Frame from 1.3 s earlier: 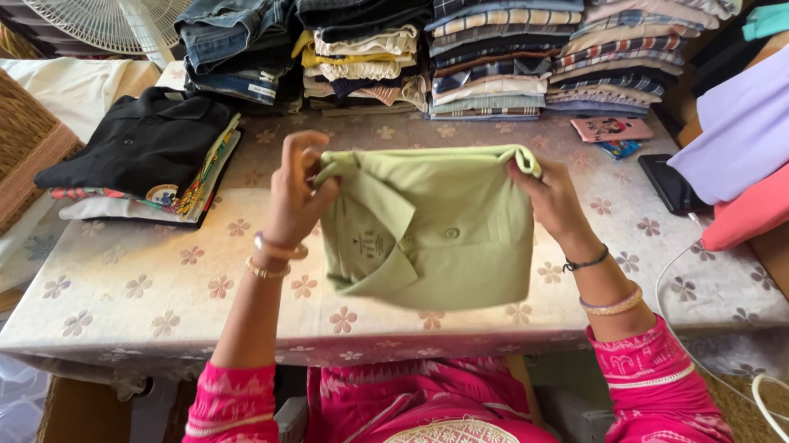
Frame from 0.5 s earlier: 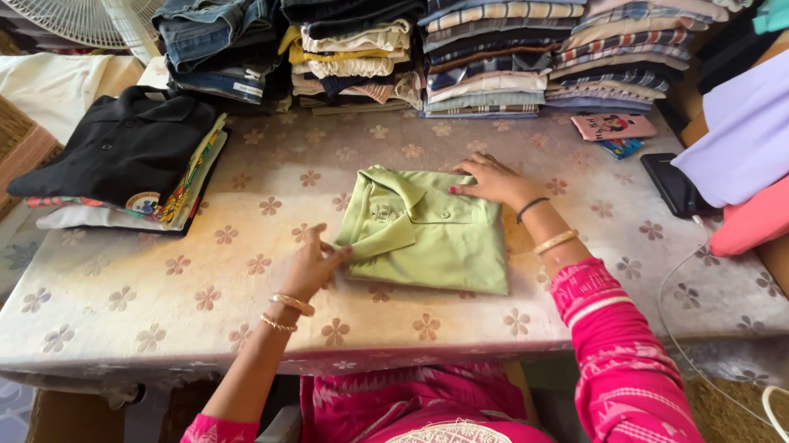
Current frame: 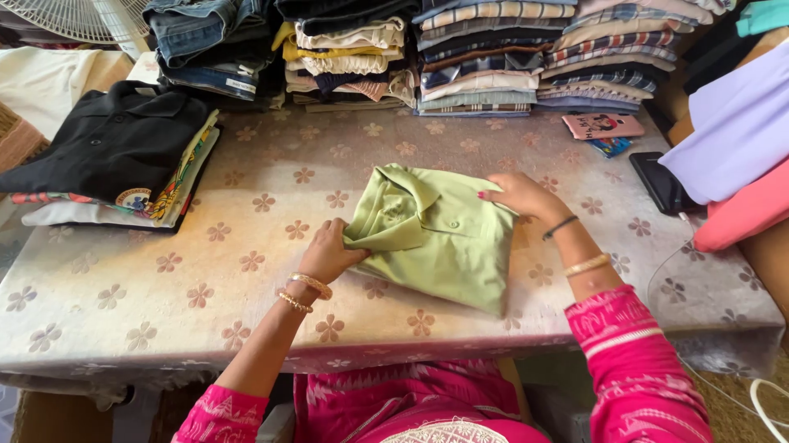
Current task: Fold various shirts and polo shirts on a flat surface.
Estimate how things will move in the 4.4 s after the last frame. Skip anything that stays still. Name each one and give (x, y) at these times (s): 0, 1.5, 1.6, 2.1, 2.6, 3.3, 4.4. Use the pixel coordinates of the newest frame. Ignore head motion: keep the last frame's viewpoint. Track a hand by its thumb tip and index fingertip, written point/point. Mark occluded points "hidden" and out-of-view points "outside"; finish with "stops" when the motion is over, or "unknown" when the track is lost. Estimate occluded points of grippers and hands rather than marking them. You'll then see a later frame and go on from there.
left hand: (368, 252)/(349, 230) (483, 205)/(466, 175) (484, 204)/(467, 177) (504, 270)/(491, 224) (509, 270)/(497, 227) (436, 149)/(450, 148) (437, 148)/(443, 142)
right hand: (478, 196)/(486, 193) (453, 150)/(458, 142) (452, 157)/(460, 150) (461, 151)/(454, 144) (458, 158)/(466, 149) (466, 154)/(466, 148) (460, 170)/(458, 144)

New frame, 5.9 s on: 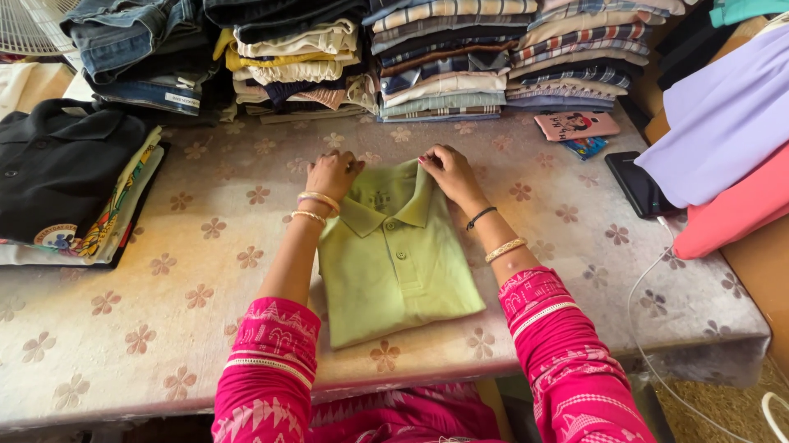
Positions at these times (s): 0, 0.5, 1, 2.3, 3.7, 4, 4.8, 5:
left hand: (363, 164)/(353, 166) (463, 282)/(454, 247) (481, 318)/(481, 257) (346, 171)/(336, 181) (469, 305)/(477, 273) (342, 260)/(323, 230) (350, 227)/(352, 222) (345, 215)/(335, 211)
right hand: (421, 160)/(428, 158) (428, 162)/(428, 161) (418, 154)/(420, 150) (401, 173)/(416, 178) (406, 178)/(409, 164) (427, 164)/(436, 161) (412, 182)/(425, 162) (410, 181)/(422, 155)

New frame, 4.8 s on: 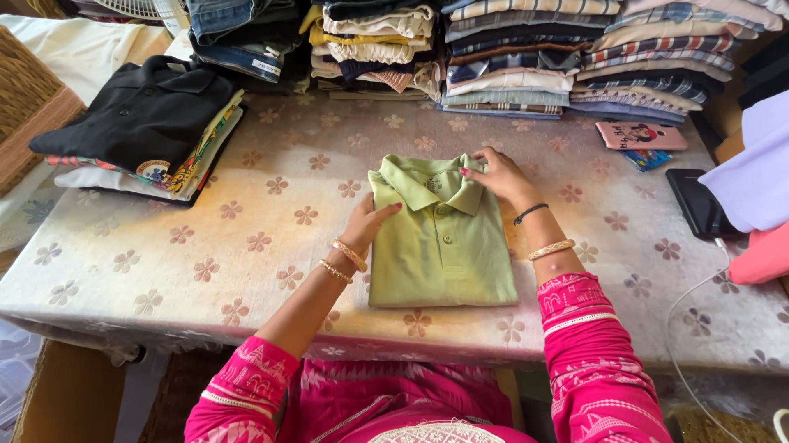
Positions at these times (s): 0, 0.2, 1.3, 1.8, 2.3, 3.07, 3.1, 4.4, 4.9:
light green polo shirt: (439, 234) (438, 231) (430, 221) (427, 224) (390, 234) (311, 200) (311, 200) (300, 204) (308, 197)
left hand: (398, 205)/(400, 201) (395, 194)/(385, 189) (389, 212)/(394, 167) (380, 212)/(385, 167) (345, 220)/(358, 170) (267, 193)/(249, 157) (266, 193)/(245, 158) (145, 174)/(147, 140) (235, 218)/(216, 203)
right hand: (461, 173)/(476, 155) (459, 172)/(475, 148) (468, 172)/(473, 146) (460, 176)/(464, 144) (431, 194)/(422, 163) (360, 154)/(364, 128) (360, 155)/(365, 128) (350, 165)/(354, 136) (349, 161)/(365, 133)

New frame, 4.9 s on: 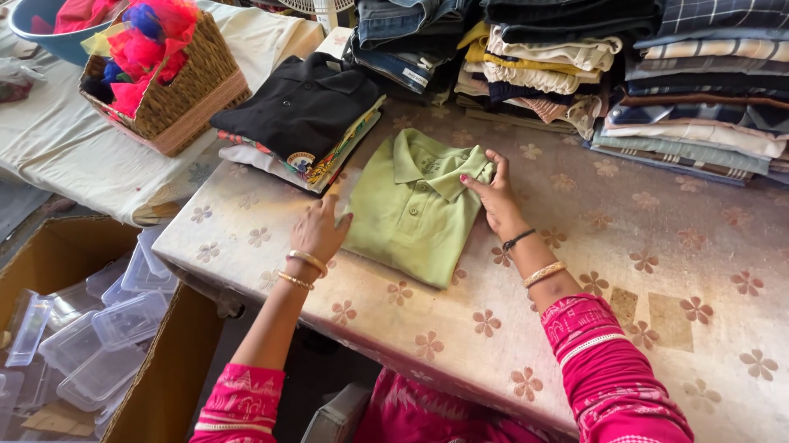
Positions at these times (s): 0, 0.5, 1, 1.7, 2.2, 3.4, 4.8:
light green polo shirt: (415, 207) (412, 211) (416, 219) (403, 240) (409, 226) (292, 85) (281, 83)
left hand: (349, 216)/(335, 199) (353, 220)/(348, 220) (374, 248)/(350, 205) (375, 274)/(337, 228) (363, 248)/(363, 187) (276, 116)/(228, 85) (275, 112)/(265, 98)
right hand: (464, 179)/(487, 152) (463, 182)/(481, 145) (467, 185)/(471, 149) (430, 195)/(438, 162) (437, 198)/(415, 181) (321, 40)/(323, 34) (304, 107)/(299, 87)

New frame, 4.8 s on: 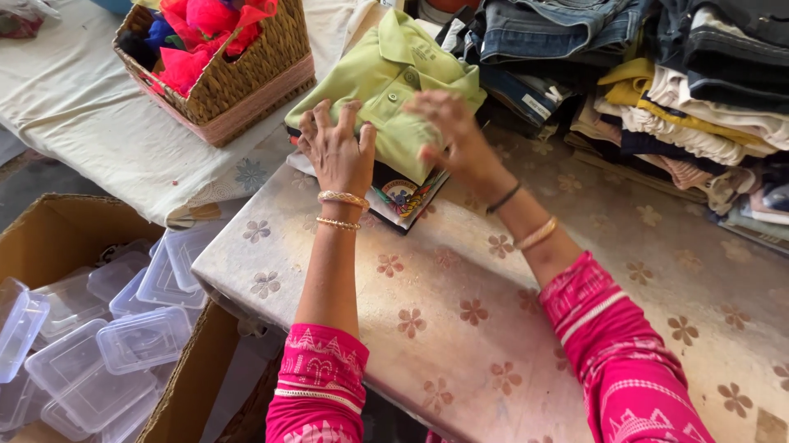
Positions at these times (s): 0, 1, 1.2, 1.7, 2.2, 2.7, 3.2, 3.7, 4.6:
light green polo shirt: (388, 96) (573, 248) (626, 345) (605, 343) (612, 343) (636, 329) (641, 340) (653, 417) (631, 396)
left hand: (369, 128)/(357, 107) (520, 289)/(531, 255) (571, 389)/(608, 360) (554, 250)/(545, 250) (593, 260)/(588, 236) (495, 230)/(479, 218) (486, 264)/(504, 252) (449, 350)/(462, 331) (660, 293)/(685, 271)
right hand: (421, 137)/(410, 105) (647, 225)/(652, 191) (732, 336)/(718, 314) (749, 412)/(738, 381) outside/(736, 409) outside outside outside outside

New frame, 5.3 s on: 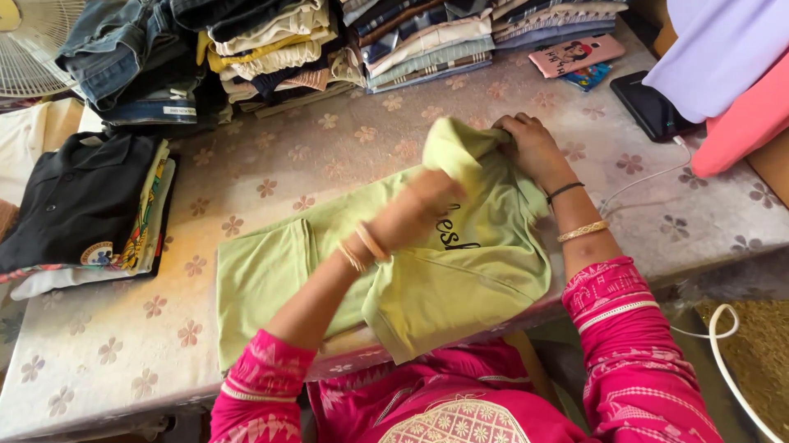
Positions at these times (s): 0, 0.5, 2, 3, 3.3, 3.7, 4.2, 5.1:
left hand: (438, 210)/(454, 198) (390, 214)/(392, 202) (368, 226)/(361, 205) (366, 229)/(367, 214) (359, 217)/(353, 205) (395, 215)/(384, 207) (346, 247)/(334, 256) (374, 187)/(361, 173)
right hand: (502, 147)/(498, 129) (511, 137)/(496, 134) (490, 178)/(485, 169) (479, 213)/(478, 202) (477, 214)/(474, 196) (474, 205)/(469, 188) (487, 184)/(483, 174) (497, 128)/(512, 120)

